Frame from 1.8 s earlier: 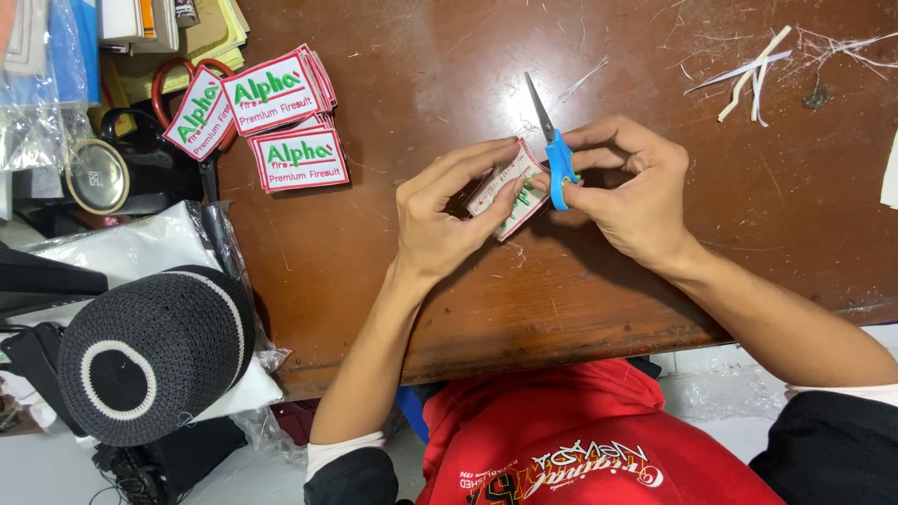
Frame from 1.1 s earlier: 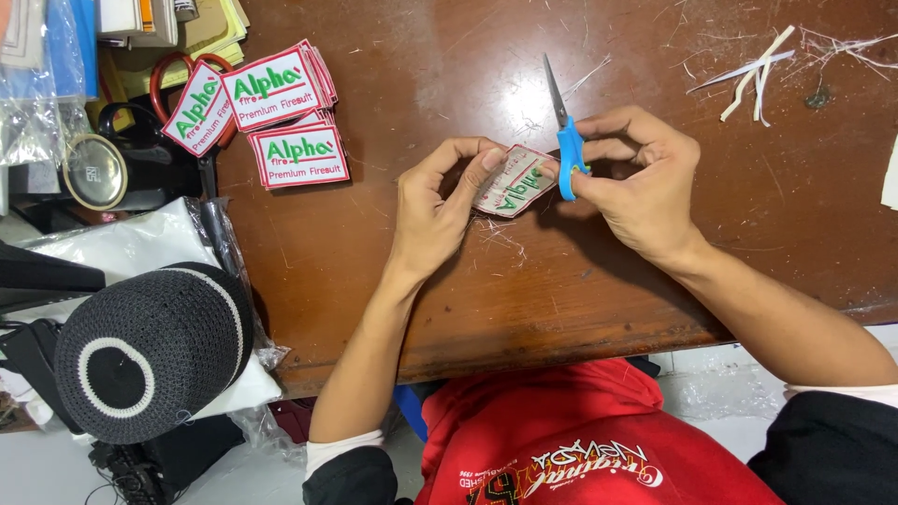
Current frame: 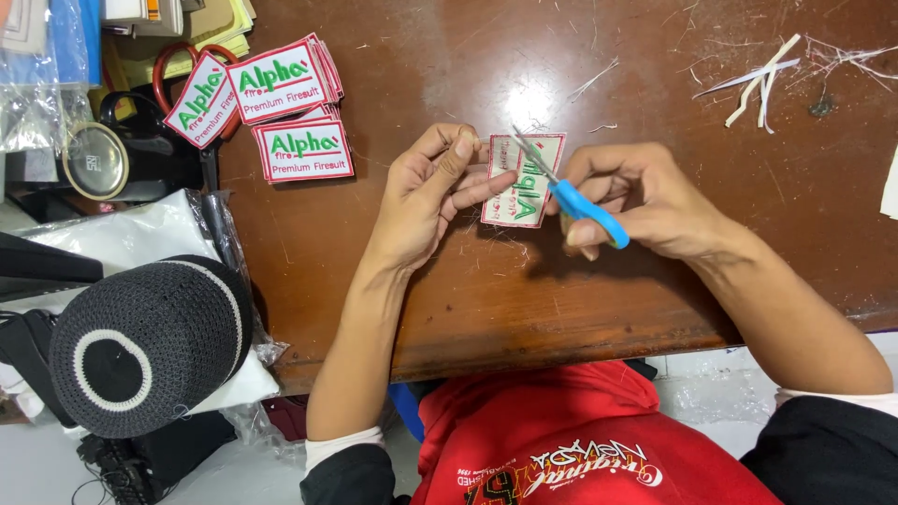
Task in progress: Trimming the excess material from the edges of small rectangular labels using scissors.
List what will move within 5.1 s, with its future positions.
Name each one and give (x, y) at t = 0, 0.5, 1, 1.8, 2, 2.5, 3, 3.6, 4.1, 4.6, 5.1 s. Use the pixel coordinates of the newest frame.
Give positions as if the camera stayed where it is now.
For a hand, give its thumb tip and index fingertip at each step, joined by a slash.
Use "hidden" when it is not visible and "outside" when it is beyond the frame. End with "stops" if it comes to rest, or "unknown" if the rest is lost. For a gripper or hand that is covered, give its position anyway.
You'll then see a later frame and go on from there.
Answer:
white Alpha label with red border: (521, 180) (523, 178) (522, 174) (555, 139) (557, 138) (544, 162) (522, 142) (513, 125) (476, 105) (436, 104) (432, 105)
blue-handled scissors: (558, 184) (541, 185) (551, 174) (623, 71) (626, 71) (602, 91) (632, 68) (629, 72) (590, 107) (530, 196) (528, 191)
left hand: (466, 141)/(479, 147) (467, 140)/(480, 143) (464, 138)/(478, 141) (490, 168)/(488, 173) (471, 189)/(484, 163) (526, 192)/(526, 155) (504, 173)/(501, 140) (487, 162)/(490, 128) (482, 148)/(387, 62) (466, 134)/(454, 109) (462, 139)/(455, 114)
right hand: (568, 240)/(558, 206) (549, 237)/(549, 214) (549, 232)/(552, 198) (587, 129)/(634, 97) (587, 130)/(636, 94) (572, 153)/(609, 115) (591, 123)/(635, 103) (591, 125)/(633, 108) (565, 174)/(595, 134) (537, 250)/(534, 215) (535, 243)/(535, 216)

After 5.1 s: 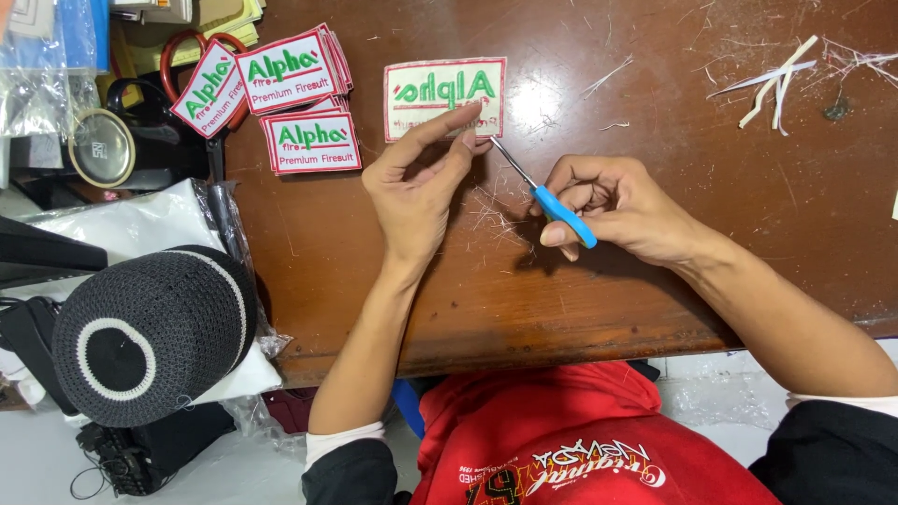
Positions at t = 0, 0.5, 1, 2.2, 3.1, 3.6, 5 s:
white Alpha label with red border: (445, 100) (434, 104) (438, 110) (445, 110) (438, 106) (442, 105) (525, 115)
blue-handled scissors: (539, 189) (542, 186) (543, 193) (540, 184) (536, 181) (530, 200) (585, 161)
left hand: (474, 135)/(468, 109) (469, 135)/(467, 108) (469, 140)/(474, 113) (477, 140)/(479, 111) (472, 137)/(467, 108) (476, 135)/(461, 103) (545, 179)/(543, 161)
right hand: (545, 241)/(545, 214) (550, 237)/(549, 213) (552, 245)/(550, 223) (557, 222)/(549, 217) (552, 220)/(538, 214) (540, 252)/(539, 219) (574, 169)/(606, 150)

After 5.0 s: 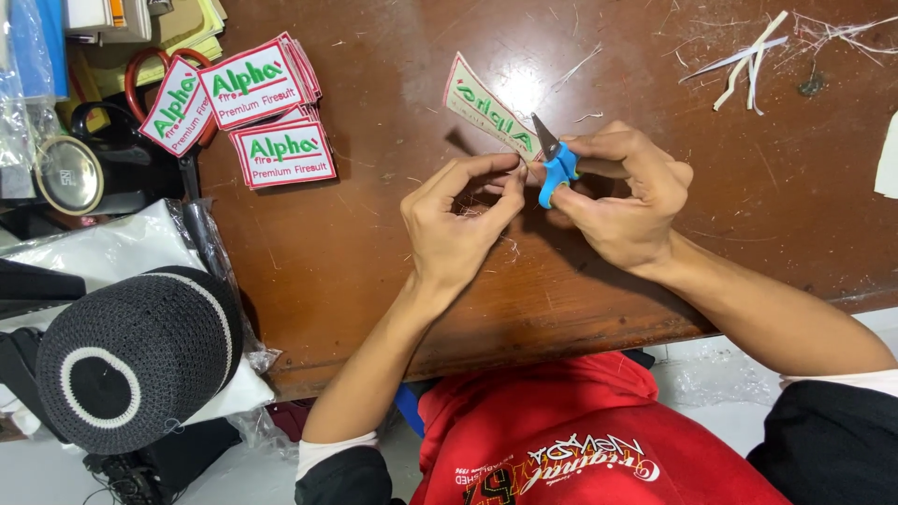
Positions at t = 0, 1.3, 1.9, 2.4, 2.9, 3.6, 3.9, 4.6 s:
white Alpha label with red border: (491, 112) (443, 97) (430, 94) (428, 92) (470, 107) (516, 93) (492, 130) (515, 176)
blue-handled scissors: (556, 156) (521, 186) (513, 191) (512, 189) (589, 93) (628, 56) (595, 85) (587, 86)
left hand: (516, 176)/(512, 159) (468, 155)/(462, 148) (453, 154)/(446, 144) (451, 153)/(446, 143) (492, 178)/(476, 170) (516, 203)/(505, 191) (505, 178)/(493, 144) (513, 189)/(538, 171)
right hand: (546, 163)/(575, 143) (523, 248)/(526, 203) (527, 245)/(526, 219) (524, 240)/(525, 215) (546, 155)/(590, 125) (574, 121)/(628, 84) (551, 147)/(598, 110) (558, 147)/(589, 120)

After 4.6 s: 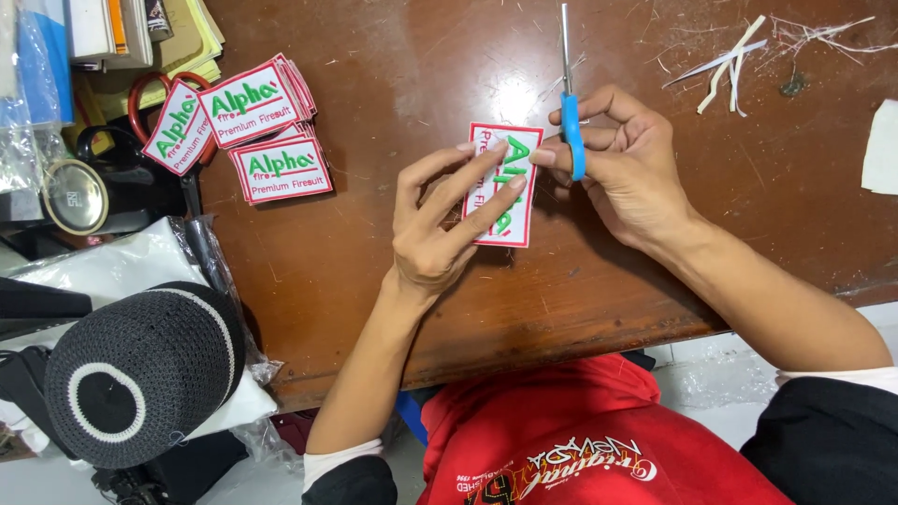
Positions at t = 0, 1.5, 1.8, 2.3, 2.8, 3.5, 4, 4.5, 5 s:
white Alpha label with red border: (501, 184) (484, 187) (486, 185) (487, 185) (460, 147) (470, 155) (488, 176) (478, 168) (449, 155)
blue-handled scissors: (568, 95) (546, 115) (558, 111) (549, 116) (590, 78) (545, 143) (563, 110) (568, 101) (573, 90)
left hand: (498, 196)/(521, 178) (485, 171)/(483, 168) (484, 169)/(480, 161) (485, 169)/(481, 161) (462, 170)/(468, 150) (487, 180)/(476, 147) (507, 183)/(502, 167) (496, 174)/(488, 164) (470, 161)/(459, 155)
right hand: (543, 154)/(572, 127) (521, 172)/(554, 140) (527, 161)/(566, 130) (522, 171)/(559, 136) (548, 132)/(579, 117) (518, 191)/(555, 151) (527, 167)/(561, 139) (534, 161)/(568, 136) (543, 145)/(570, 121)

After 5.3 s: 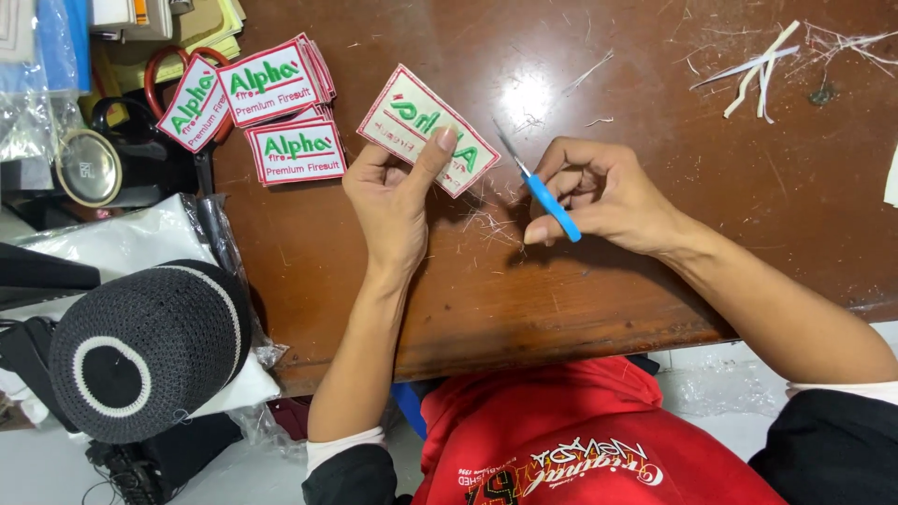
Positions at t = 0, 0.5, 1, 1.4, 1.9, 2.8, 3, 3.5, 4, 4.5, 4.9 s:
white Alpha label with red border: (428, 130) (434, 140) (426, 139) (437, 142) (445, 144) (444, 143) (442, 142) (447, 144) (453, 147) (451, 157) (450, 159)
left hand: (454, 131)/(437, 128) (465, 144)/(442, 132) (457, 139)/(434, 130) (469, 146)/(445, 133) (475, 149)/(452, 137) (472, 150)/(448, 133) (473, 147)/(450, 133) (478, 151)/(453, 134) (484, 153)/(459, 136) (467, 144)/(455, 152) (466, 143)/(456, 154)
right hand: (528, 240)/(535, 190) (521, 242)/(524, 195) (520, 240)/(524, 195) (520, 236)/(526, 194) (517, 239)/(523, 195) (517, 234)/(525, 191) (519, 229)/(528, 189) (516, 236)/(522, 190) (514, 230)/(524, 189) (511, 235)/(522, 192) (510, 241)/(519, 196)

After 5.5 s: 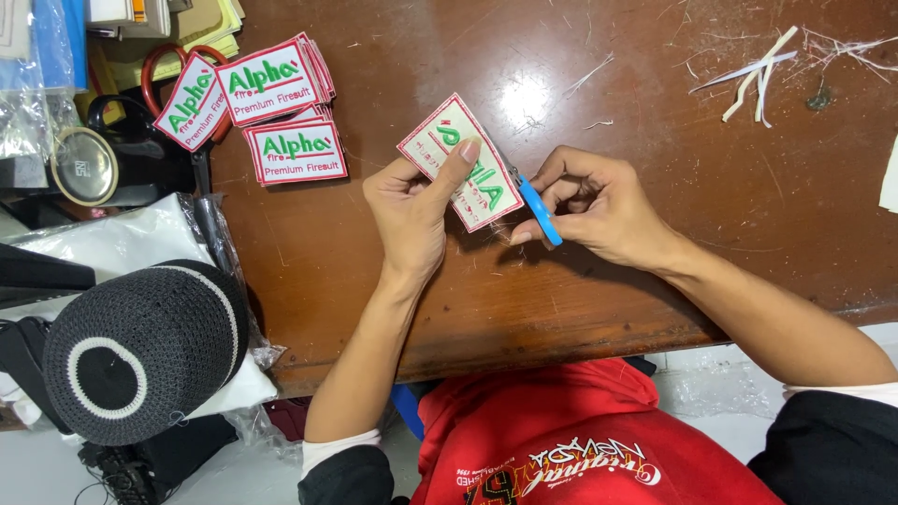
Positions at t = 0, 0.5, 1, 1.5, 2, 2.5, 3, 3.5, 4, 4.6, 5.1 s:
white Alpha label with red border: (462, 163) (466, 166) (469, 166) (468, 165) (470, 167) (477, 173) (480, 175) (481, 177) (484, 178) (481, 159) (514, 156)
blue-handled scissors: (522, 181) (522, 180) (524, 181) (524, 180) (527, 174) (527, 177) (529, 177) (530, 174) (530, 173) (601, 91) (575, 119)
left hand: (477, 147)/(465, 155) (484, 149)/(472, 154) (487, 152)/(474, 152) (485, 151)/(474, 153) (490, 153)/(478, 155) (500, 157)/(486, 156) (501, 160)/(487, 159) (506, 161)/(493, 163) (506, 162)/(493, 167) (489, 160)/(487, 146) (494, 164)/(489, 150)
right hand: (516, 236)/(527, 194) (520, 237)/(530, 195) (521, 239)/(532, 194) (520, 240)/(531, 195) (518, 231)/(530, 192) (518, 236)/(531, 192) (518, 234)/(531, 190) (524, 225)/(534, 186) (526, 222)/(536, 185) (562, 141)/(603, 134) (543, 171)/(584, 139)

